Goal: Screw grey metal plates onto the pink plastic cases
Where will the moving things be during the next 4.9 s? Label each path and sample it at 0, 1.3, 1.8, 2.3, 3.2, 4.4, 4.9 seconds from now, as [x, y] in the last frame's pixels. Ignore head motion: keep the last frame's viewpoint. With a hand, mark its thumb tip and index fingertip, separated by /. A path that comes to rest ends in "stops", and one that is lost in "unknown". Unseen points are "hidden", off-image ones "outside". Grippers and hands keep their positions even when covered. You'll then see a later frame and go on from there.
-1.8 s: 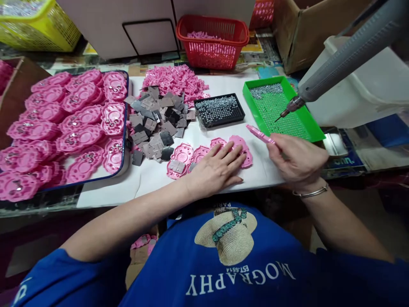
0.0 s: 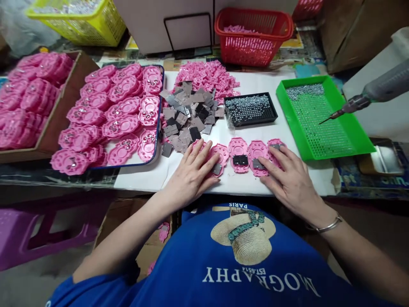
pink case with light grey plate: [195, 150] [196, 160] stops
pink case with grey plate: [259, 159] [255, 151] stops
pink case with dark grey plate: [277, 151] [279, 156] [279, 156] [279, 156] [279, 151] [271, 156] [271, 156]
handful of small pink pegs: hidden hidden hidden outside [268, 127] [269, 139] [268, 140]
left hand: [216, 178]/[219, 155] [263, 168]/[265, 160] [263, 172]/[264, 168] [258, 171]/[260, 168] [295, 197]/[298, 170] [278, 193]/[279, 176] [279, 193]/[280, 175]
right hand: [261, 178]/[258, 159] [246, 9]/[249, 19] [242, 11]/[243, 32] outside [267, 125]/[261, 132] [265, 140]/[271, 136] [262, 141]/[269, 138]

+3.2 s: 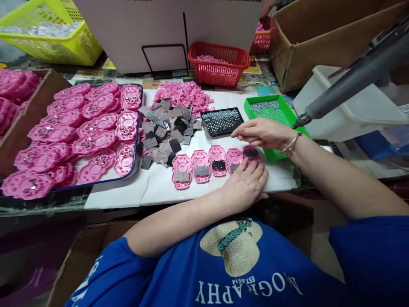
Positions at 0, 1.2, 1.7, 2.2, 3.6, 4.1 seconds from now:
pink case with grey plate: [235, 160] [235, 160] [235, 160] [235, 160] [228, 166] [225, 163]
pink case with dark grey plate: [251, 155] [245, 160] [245, 160] [245, 160] [264, 172] [256, 162]
handful of small pink pegs: [237, 136] [241, 146] [241, 146] [240, 141] [246, 136] [246, 135]
left hand: [267, 194]/[267, 170] [253, 192]/[253, 177] [253, 192]/[254, 176] [253, 191]/[253, 176] [265, 183]/[266, 173] [265, 183]/[275, 178]
right hand: [235, 134]/[233, 140] [237, 147]/[242, 143] [236, 148]/[242, 145] [236, 141]/[243, 143] [243, 136]/[246, 140] [243, 134]/[247, 138]

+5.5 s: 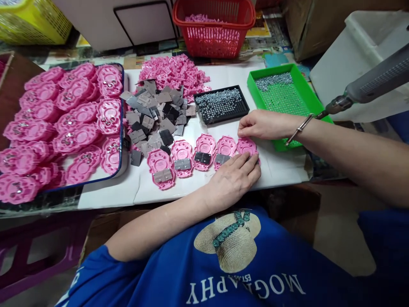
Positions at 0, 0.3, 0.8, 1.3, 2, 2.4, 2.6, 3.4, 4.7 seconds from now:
handful of small pink pegs: hidden hidden hidden hidden [241, 124] [237, 125] [235, 126] [221, 136] [224, 128]
left hand: [251, 176]/[258, 166] [251, 176]/[259, 166] [252, 176]/[258, 167] [251, 175]/[258, 166] [231, 171]/[237, 161] [232, 169]/[237, 157] [233, 172]/[236, 161] [235, 171]/[239, 161] [216, 169]/[214, 156]
right hand: [239, 135]/[243, 139] [237, 135]/[242, 139] [235, 137]/[241, 139] [234, 131]/[242, 131] [236, 123]/[230, 129] [226, 119]/[234, 130] [224, 123]/[235, 130] [218, 136]/[224, 139] [225, 131]/[218, 128]

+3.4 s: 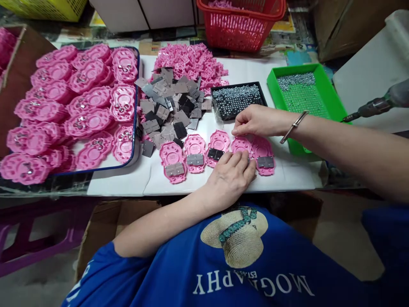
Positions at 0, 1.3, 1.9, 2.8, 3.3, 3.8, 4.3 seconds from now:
pink case with black plate: [217, 148] [219, 146] [219, 149] [219, 154] [221, 156] stops
pink case with grey plate: [240, 148] [242, 159] stops
handful of small pink pegs: [235, 134] [243, 126] [241, 128] [216, 133] [216, 137] [216, 140] hidden
left hand: [248, 171]/[253, 161] [230, 168]/[229, 154] [234, 172]/[234, 159] [233, 179]/[234, 166] [234, 182]/[235, 169] stops
right hand: [233, 134]/[238, 137] [244, 129]/[237, 125] [227, 111]/[240, 122] [212, 132]/[215, 135] [211, 139]/[216, 139] [213, 140]/[224, 143] [210, 143]/[222, 142]

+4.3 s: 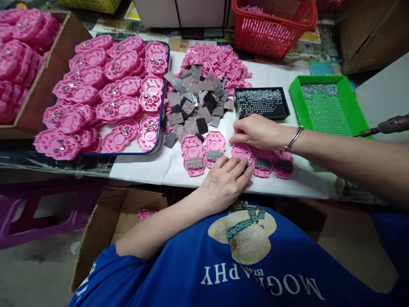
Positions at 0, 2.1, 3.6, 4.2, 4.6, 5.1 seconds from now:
pink case with light grey plate: [194, 156] [194, 156] [194, 156] [194, 156] [191, 152] [184, 163]
pink case with grey plate: [215, 149] [221, 148] [221, 148] [221, 149] [223, 157] [223, 157]
left hand: [251, 179]/[253, 169] [234, 170]/[236, 159] [228, 172]/[236, 164] [230, 172]/[235, 163] [208, 176]/[208, 160] [197, 186]/[197, 175]

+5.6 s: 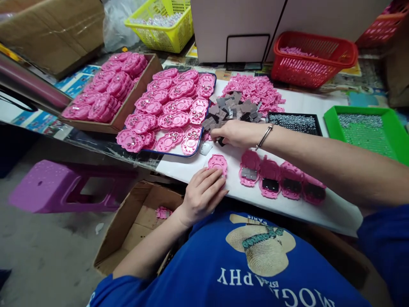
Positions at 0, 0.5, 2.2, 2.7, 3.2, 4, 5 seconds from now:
pink case with light grey plate: [217, 168] [231, 164] [233, 166] [234, 164] [236, 163] [232, 169] [232, 169]
pink case with grey plate: [291, 182] [291, 182] [291, 182] [291, 182] [291, 182] [293, 173] [293, 172]
handful of small pink pegs: [243, 140] [238, 139] hidden hidden [303, 147] hidden [280, 151]
left hand: [226, 191]/[228, 181] [239, 186]/[243, 175] [240, 188]/[245, 178] [240, 188]/[245, 178] [249, 191]/[258, 183] [300, 208]/[301, 194] [302, 212]/[312, 193]
right hand: [223, 142]/[212, 143] [238, 135]/[232, 137] unknown

